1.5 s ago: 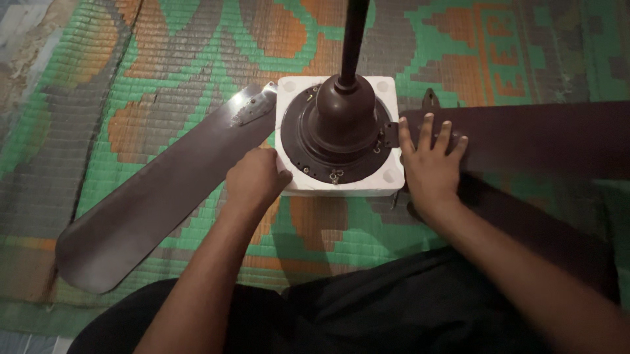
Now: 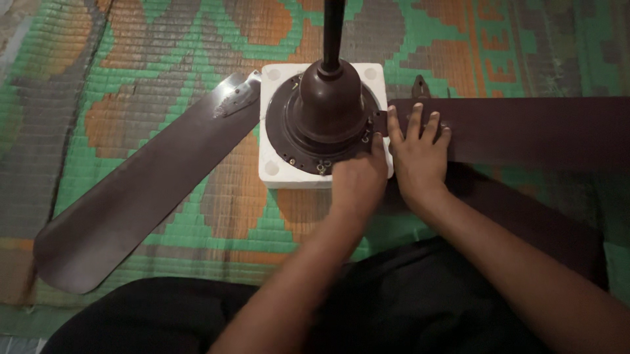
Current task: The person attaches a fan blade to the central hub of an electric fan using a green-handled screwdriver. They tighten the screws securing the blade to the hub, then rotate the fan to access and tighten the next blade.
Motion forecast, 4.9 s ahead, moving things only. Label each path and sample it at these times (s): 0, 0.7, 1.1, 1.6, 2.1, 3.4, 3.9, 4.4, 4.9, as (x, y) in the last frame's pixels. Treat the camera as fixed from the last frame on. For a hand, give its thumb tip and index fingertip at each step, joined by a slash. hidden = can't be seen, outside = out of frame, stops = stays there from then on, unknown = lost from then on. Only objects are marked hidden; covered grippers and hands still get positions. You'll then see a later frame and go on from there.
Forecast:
dark brown fan blade: (517, 132) (515, 148) (517, 148) (515, 150) (512, 149) stops
small metal screw: hidden hidden hidden hidden (371, 116) (381, 115) (379, 129) stops
right hand: (402, 149)/(395, 107) (399, 149)/(393, 108) (415, 169)/(397, 110) (374, 126)/(369, 113) (376, 126)/(369, 115) (389, 110)/(386, 107) (384, 127)/(379, 122) stops

